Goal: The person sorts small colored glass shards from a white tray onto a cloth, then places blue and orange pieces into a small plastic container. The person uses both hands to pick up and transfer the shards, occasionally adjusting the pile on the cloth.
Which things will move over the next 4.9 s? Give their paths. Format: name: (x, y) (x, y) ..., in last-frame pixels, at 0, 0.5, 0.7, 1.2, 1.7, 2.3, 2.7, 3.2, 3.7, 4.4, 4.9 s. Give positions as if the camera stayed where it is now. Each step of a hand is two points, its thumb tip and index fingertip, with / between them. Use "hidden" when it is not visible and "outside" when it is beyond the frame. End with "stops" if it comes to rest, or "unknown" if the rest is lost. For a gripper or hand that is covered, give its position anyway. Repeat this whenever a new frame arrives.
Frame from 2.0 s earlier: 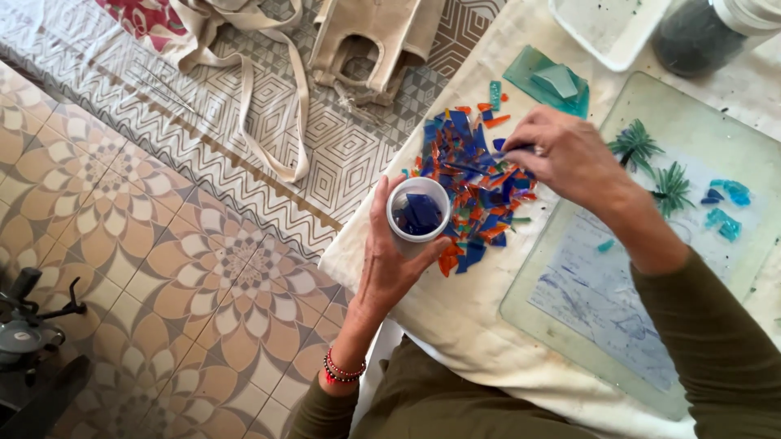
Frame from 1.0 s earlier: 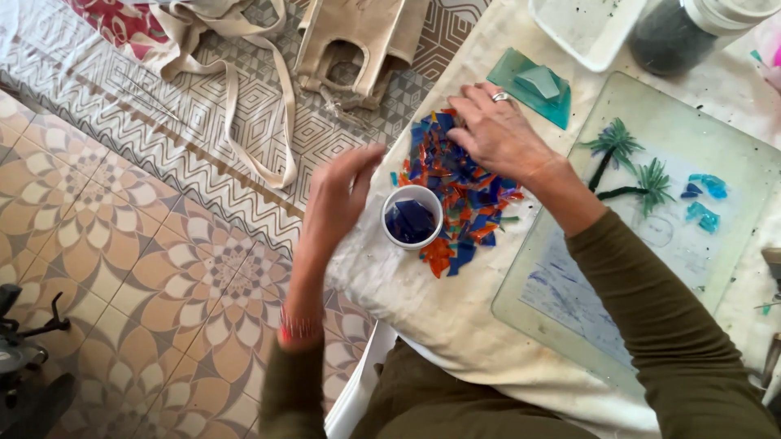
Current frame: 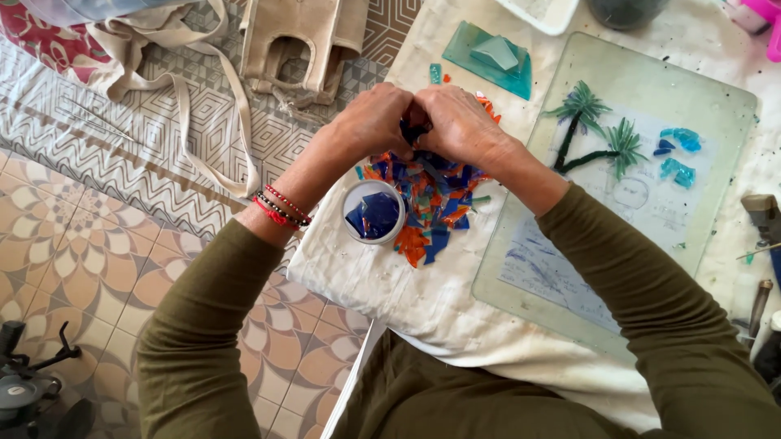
small translucent plastic jar: (373, 213) (373, 213) (373, 213) (373, 213) (373, 213) (373, 213) (373, 213) (373, 213) (333, 229) (364, 214) (364, 214)
left hand: (411, 161)/(413, 125) (408, 134)/(419, 128) (389, 122)/(417, 108) (351, 220)/(352, 219) (379, 211)/(380, 206) (356, 236)/(350, 212) (348, 214)/(343, 215) (349, 218)/(375, 196) (370, 235)/(299, 203) (432, 249)/(377, 230) (439, 238)/(441, 232)
right hand: (418, 145)/(418, 123) (419, 134)/(418, 117) (421, 120)/(418, 111) (367, 218)/(380, 226) (402, 152)/(433, 168) (341, 230)/(362, 232) (388, 131)/(388, 107) (380, 155)/(366, 129) (391, 126)/(397, 121) (419, 179)/(416, 147) (450, 159)/(437, 151)

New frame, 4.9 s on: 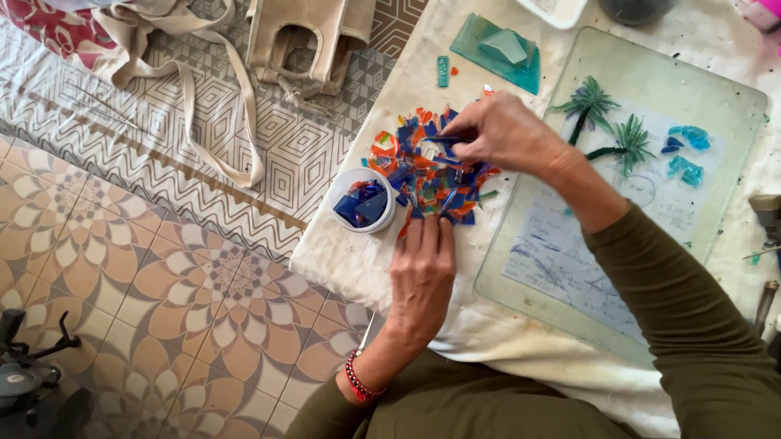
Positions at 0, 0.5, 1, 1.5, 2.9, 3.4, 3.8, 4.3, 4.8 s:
left hand: (440, 231)/(443, 225) (442, 228)/(447, 238) (430, 211)/(441, 233) (361, 204)/(360, 184) (419, 230)/(428, 224) (427, 232)/(431, 235) (347, 187)/(366, 185) (427, 243)/(434, 235) (428, 231)/(433, 215)
right hand: (453, 152)/(440, 144) (384, 176)/(362, 170) (424, 114)/(407, 96) (457, 219)/(441, 172) (379, 192)/(358, 190) (352, 193)/(346, 201) (424, 204)/(412, 199) (433, 182)/(435, 180) (381, 168)/(359, 171)

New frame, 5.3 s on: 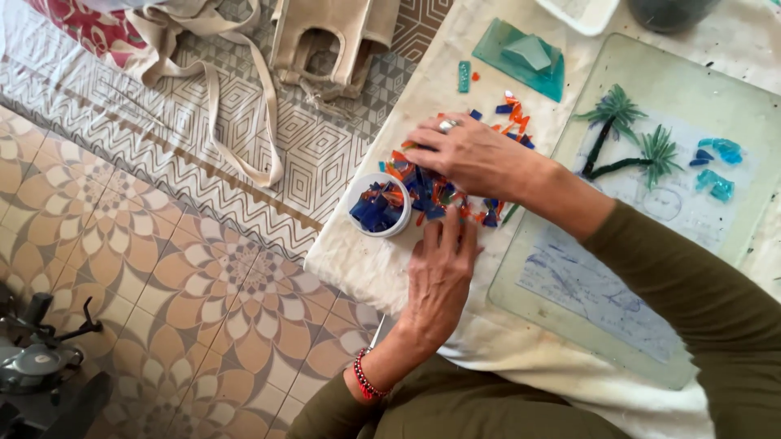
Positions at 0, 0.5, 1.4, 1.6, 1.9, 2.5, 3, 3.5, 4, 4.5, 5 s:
small translucent plastic jar: (379, 205) (379, 205) (379, 205) (379, 205) (379, 205) (382, 207) (396, 181) (382, 123) (428, 49) (446, 80) (446, 80)
pile of blue and orange glass shards: (449, 189) (449, 187) (440, 215) (494, 136) (494, 136) (469, 169) (467, 178) (462, 191) (467, 187) (467, 187) (458, 184)
left hand: (476, 245)/(468, 221) (461, 223)/(461, 218) (394, 208)/(398, 188) (379, 208)/(377, 209) (367, 205)/(371, 203) (411, 218)/(359, 176) (423, 189)/(371, 139) (412, 140)/(347, 85) (453, 79)/(401, 1) (451, 127)/(382, 56) (447, 210)/(450, 161)
right hand: (428, 153)/(404, 156) (475, 211)/(447, 193) (405, 199)/(406, 193) (393, 207)/(398, 207) (394, 206)/(342, 173) (418, 229)/(371, 178) (434, 207)/(433, 171) (428, 129)/(438, 127) (481, 127)/(463, 92) (502, 113)/(498, 93) (456, 229)/(447, 156)

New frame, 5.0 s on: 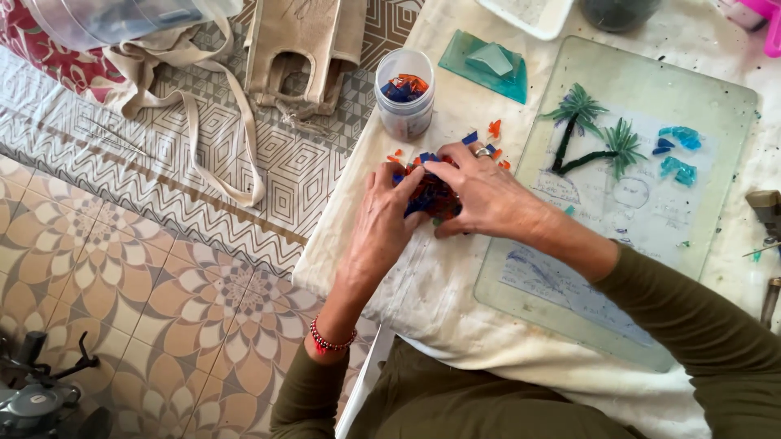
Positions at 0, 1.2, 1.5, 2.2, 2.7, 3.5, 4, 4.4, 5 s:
long narrow blue glass shard: (407, 225) (407, 225) (407, 225) (407, 225) (407, 225) (397, 174) (391, 142) (405, 76) (405, 65)
left hand: (426, 218)/(424, 171) (423, 134)/(430, 110) (406, 66)/(412, 39) (369, 85)/(383, 21) (309, 174)/(317, 160) (413, 228)/(406, 220) (392, 154)/(388, 162) (391, 78)/(386, 70) (406, 74)/(396, 72)
right hand: (435, 235)/(421, 166) (415, 143)/(416, 131) (401, 87)/(391, 62) (406, 64)/(395, 17) (508, 154)/(472, 128) (428, 208)/(428, 180) (432, 209)/(434, 193) (430, 209)/(433, 190) (421, 206)/(418, 168)

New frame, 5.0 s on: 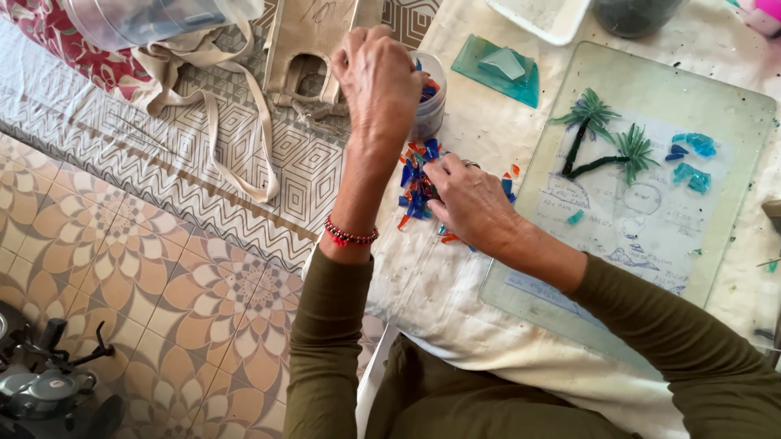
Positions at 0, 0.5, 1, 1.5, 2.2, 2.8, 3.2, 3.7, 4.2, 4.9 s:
pile of blue and orange glass shards: (431, 189) (431, 185) (429, 192) (429, 190) (429, 191) (456, 203) stops
left hand: (419, 77)/(409, 75) (425, 56)/(418, 61) (417, 85)/(423, 96) (394, 77)/(385, 70) (424, 74)/(392, 20) (430, 210)/(410, 190) (403, 208)/(413, 195) (407, 196)/(411, 179) (422, 76)/(415, 52) (405, 68)/(399, 63)
right hand: (430, 206)/(429, 168) (431, 202)/(428, 171) (430, 202)/(427, 169) (435, 204)/(422, 182) (432, 203)/(425, 187) (426, 126)/(425, 119) (406, 69)/(402, 60) (474, 182)/(471, 182) (484, 199)/(482, 202) (523, 13)/(542, 10)

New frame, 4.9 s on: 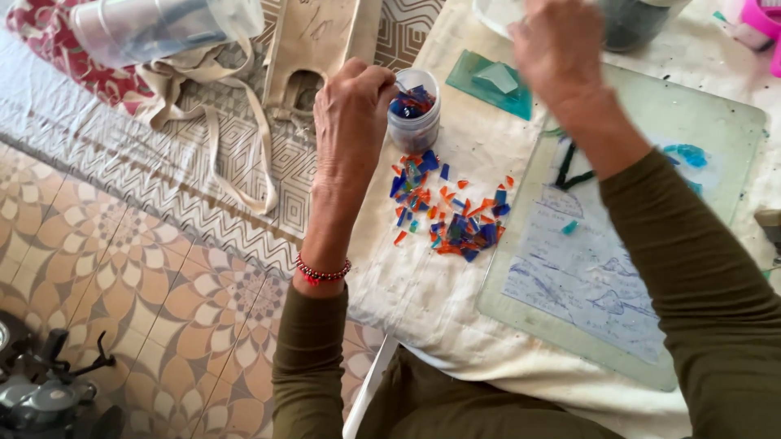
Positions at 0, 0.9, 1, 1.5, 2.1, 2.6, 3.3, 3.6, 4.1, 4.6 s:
pile of blue and orange glass shards: (454, 212) (454, 212) (454, 212) (442, 203) (439, 198) (432, 203) (432, 203) (432, 203) (431, 214) (434, 208)
left hand: (397, 86)/(391, 82) (427, 129)/(403, 122) (389, 125)/(412, 99) (450, 240)/(430, 197) (440, 214)/(440, 209) (400, 102)/(421, 102) (391, 79)/(401, 70) (389, 197)/(397, 168) (415, 244)/(417, 198) (431, 219)/(438, 199)
right hand: (512, 31)/(530, 29) (466, 142)/(476, 136) (497, 205)/(477, 160) (478, 235)/(475, 197) (444, 217)/(451, 205) (419, 110)/(404, 107) (431, 81)/(425, 65) (460, 160)/(439, 154) (452, 232)/(436, 199) (434, 218)/(433, 203)

